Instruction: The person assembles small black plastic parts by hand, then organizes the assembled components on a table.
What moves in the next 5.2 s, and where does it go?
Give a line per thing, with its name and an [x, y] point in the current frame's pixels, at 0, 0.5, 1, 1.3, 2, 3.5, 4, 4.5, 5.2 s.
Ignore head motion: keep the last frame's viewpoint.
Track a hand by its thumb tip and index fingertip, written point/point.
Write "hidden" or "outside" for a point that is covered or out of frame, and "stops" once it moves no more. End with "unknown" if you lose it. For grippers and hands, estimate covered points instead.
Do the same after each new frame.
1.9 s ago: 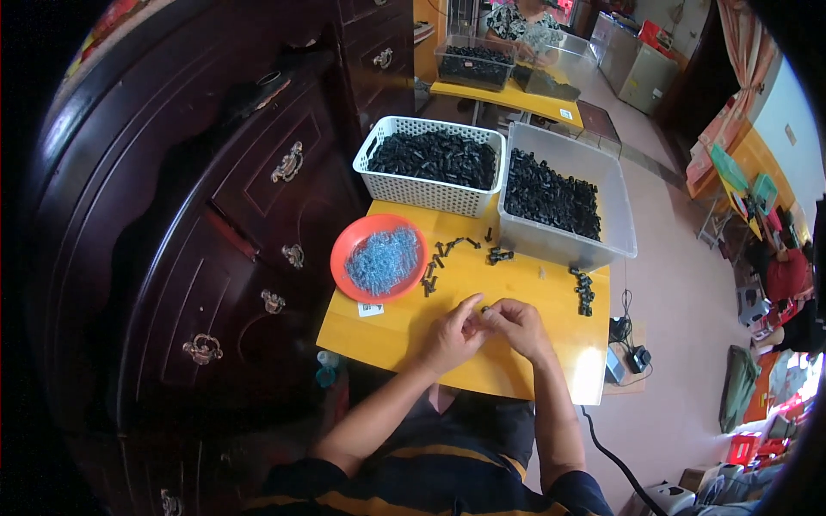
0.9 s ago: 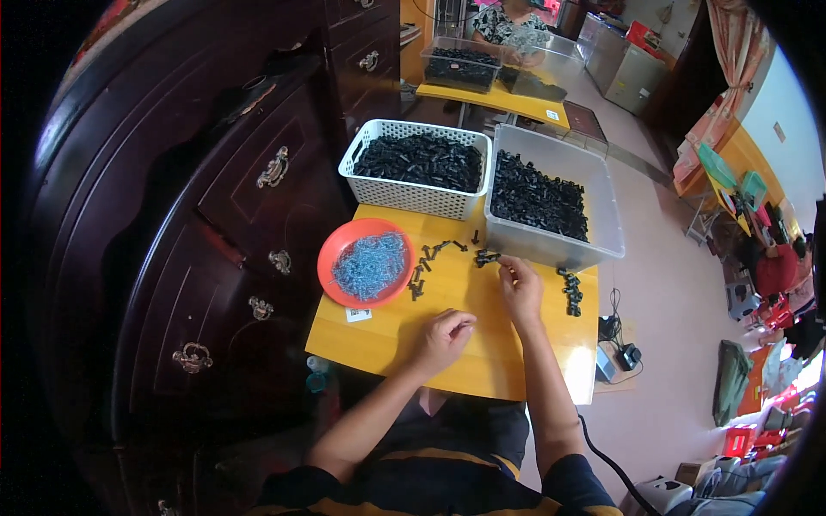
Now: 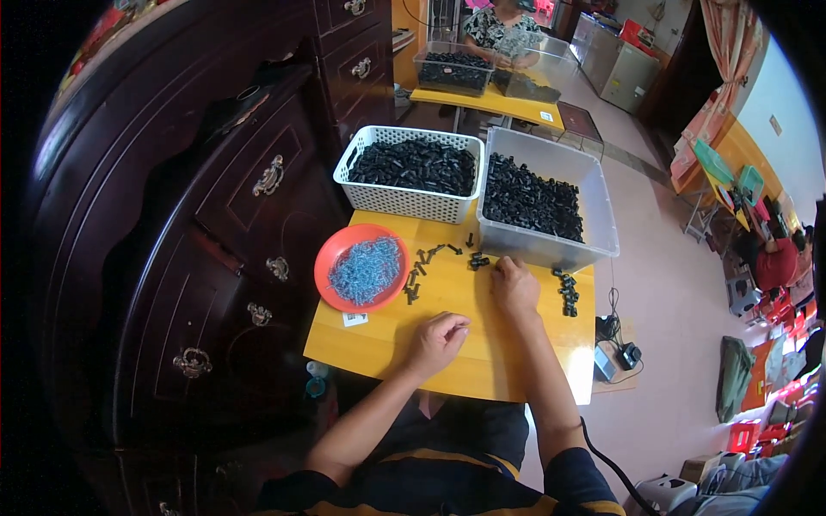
black plastic clip body: hidden hidden [476, 262] [465, 297] [456, 316] [458, 318] [454, 317] [448, 317] [447, 316]
left hand: [465, 330]/[464, 323] [466, 329]/[466, 324] [466, 330]/[466, 323] [460, 321]/[453, 299] [458, 322]/[459, 313] [459, 324]/[457, 317] [456, 322]/[453, 317] [450, 321]/[449, 316] [447, 321]/[448, 315]
right hand: [497, 272]/[501, 269] [495, 286]/[496, 278] [480, 271]/[480, 266] [471, 299]/[472, 293] [485, 304]/[491, 301] [471, 313]/[472, 313] [468, 313]/[464, 314] [467, 307]/[467, 309] [488, 284]/[495, 280]

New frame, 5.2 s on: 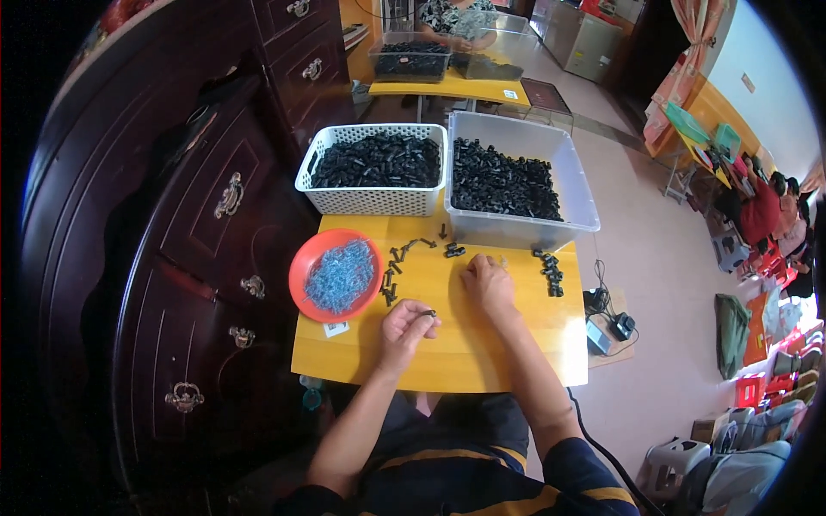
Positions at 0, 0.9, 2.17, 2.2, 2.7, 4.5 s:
small black plastic cap: [466, 268] [443, 318] hidden hidden hidden hidden
black plastic clip body: [427, 312] [434, 316] [447, 326] [448, 325] [455, 332] hidden
left hand: [429, 317]/[428, 311] [435, 321]/[435, 313] [444, 331]/[448, 315] [446, 332]/[450, 314] [460, 338]/[458, 321] [519, 222]/[508, 196]
right hand: [467, 273]/[474, 268] [450, 316]/[450, 316] [452, 328]/[449, 329] [453, 329]/[449, 330] [474, 320]/[462, 325] [514, 244]/[488, 239]

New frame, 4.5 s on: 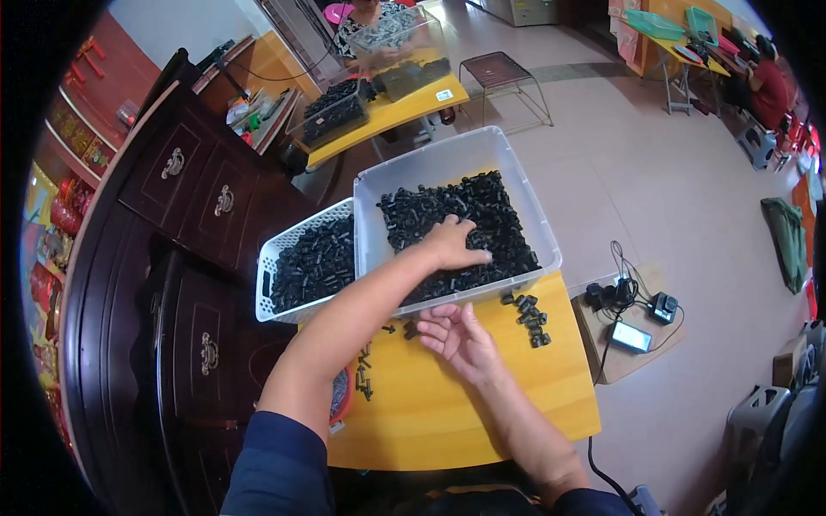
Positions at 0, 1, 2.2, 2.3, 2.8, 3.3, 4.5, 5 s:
handful of black plastic parts: hidden [484, 258] [392, 325] [408, 362] [420, 373] [429, 386] [426, 393] [426, 385]
left hand: [486, 258]/[469, 226] [497, 273]/[485, 268] [394, 270]/[412, 286] [409, 312]/[422, 326] [437, 350]/[437, 342] [392, 352]/[402, 326] [433, 389]/[433, 365] [390, 386]/[400, 361]
right hand: [471, 304]/[437, 311] [476, 298]/[428, 309] [472, 325]/[428, 304] [466, 338]/[426, 315] [449, 353]/[440, 332] [458, 354]/[447, 326] [497, 363]/[476, 334] [448, 375]/[448, 350]

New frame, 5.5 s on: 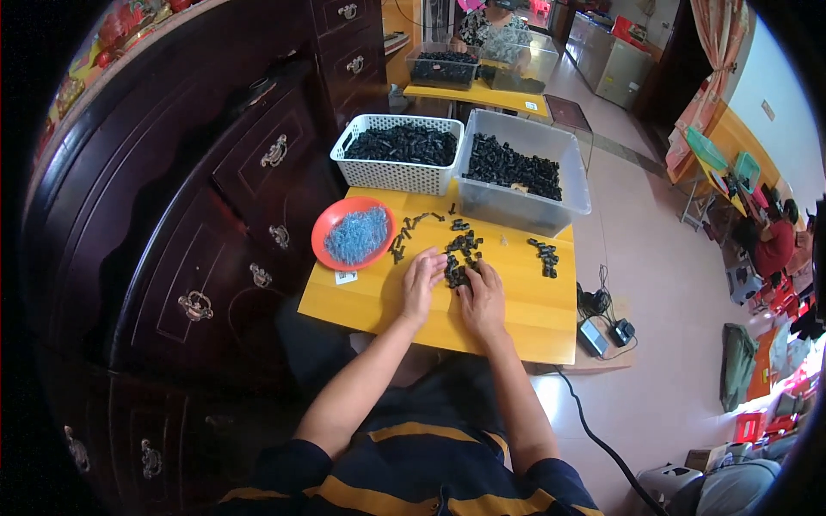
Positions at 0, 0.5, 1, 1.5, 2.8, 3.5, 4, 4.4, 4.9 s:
small metal spring: [503, 240] [503, 240] [503, 240] [503, 240] hidden [491, 228] [450, 257] [470, 291] hidden
small black plastic cap: hidden hidden [477, 284] [502, 283] hidden hidden [488, 276] [500, 276] [500, 276]
left hand: [424, 257]/[434, 249] [426, 259]/[437, 251] [427, 262]/[439, 255] [441, 271]/[442, 258] [499, 246]/[500, 246] [482, 233]/[490, 225] [446, 264]/[448, 257] [468, 296]/[470, 289] [462, 285]/[461, 286]
right hand: [464, 287]/[470, 270] [485, 290]/[492, 275] [479, 294]/[479, 285] [501, 285]/[506, 273] [502, 282]/[505, 275] [495, 283]/[500, 271] [483, 277]/[487, 271] [482, 288]/[473, 299] [469, 295]/[471, 296]

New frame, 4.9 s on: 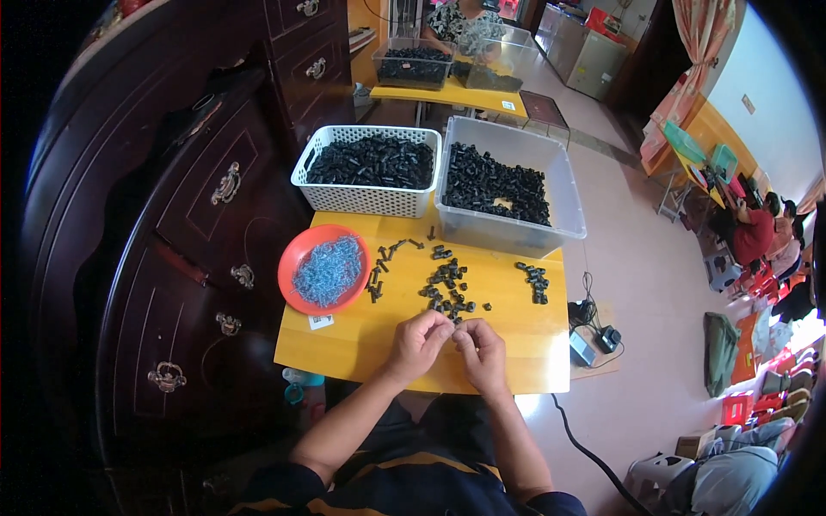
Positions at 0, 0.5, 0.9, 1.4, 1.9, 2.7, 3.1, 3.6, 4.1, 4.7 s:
black plastic clip body: hidden hidden hidden hidden hidden [476, 312] [469, 336] [465, 339] [464, 339] [504, 330]
left hand: [450, 325]/[449, 325] [446, 334]/[442, 330] [442, 324]/[441, 329] [403, 322]/[404, 321] [408, 326]/[407, 326] [407, 327]/[406, 327] [451, 340]/[450, 336] [454, 339]/[453, 335] [458, 342]/[458, 336] [485, 307]/[490, 290]
right hand: [458, 333]/[459, 334] [456, 334]/[454, 335] [449, 338]/[450, 338] [502, 284]/[504, 280] [506, 284]/[507, 276] [474, 315]/[483, 311] [472, 340]/[475, 335] [469, 343]/[471, 336] [465, 345]/[463, 336] [507, 332]/[504, 327]

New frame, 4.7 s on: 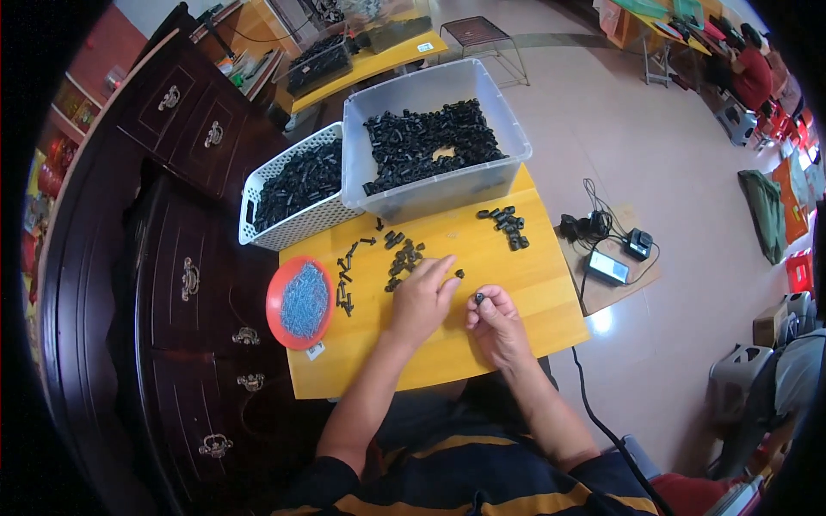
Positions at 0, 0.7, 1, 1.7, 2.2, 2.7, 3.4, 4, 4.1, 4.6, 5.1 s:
small black plastic cap: [460, 273] [445, 288] [445, 303] [445, 314] hidden hidden hidden hidden hidden hidden hidden
black plastic clip body: [480, 298] [470, 299] [460, 301] [452, 314] [446, 314] [444, 306] [415, 310] hidden hidden hidden hidden
left hand: [453, 280]/[451, 259] [445, 292]/[443, 290] [440, 306]/[445, 297] [438, 314]/[440, 311] [440, 318]/[440, 314] [445, 321]/[441, 290] [423, 317]/[413, 299] [286, 200]/[289, 186] [308, 221]/[310, 208] [329, 239]/[331, 237] [322, 238]/[326, 235]
right hand: [483, 300]/[480, 295] [478, 300]/[473, 293] [466, 302]/[462, 295] [455, 314]/[452, 310] [449, 318]/[448, 312] [453, 306]/[446, 303] [478, 298]/[459, 302] [466, 304]/[452, 309] [466, 304]/[452, 310] [467, 307]/[455, 312] [462, 310]/[448, 315]

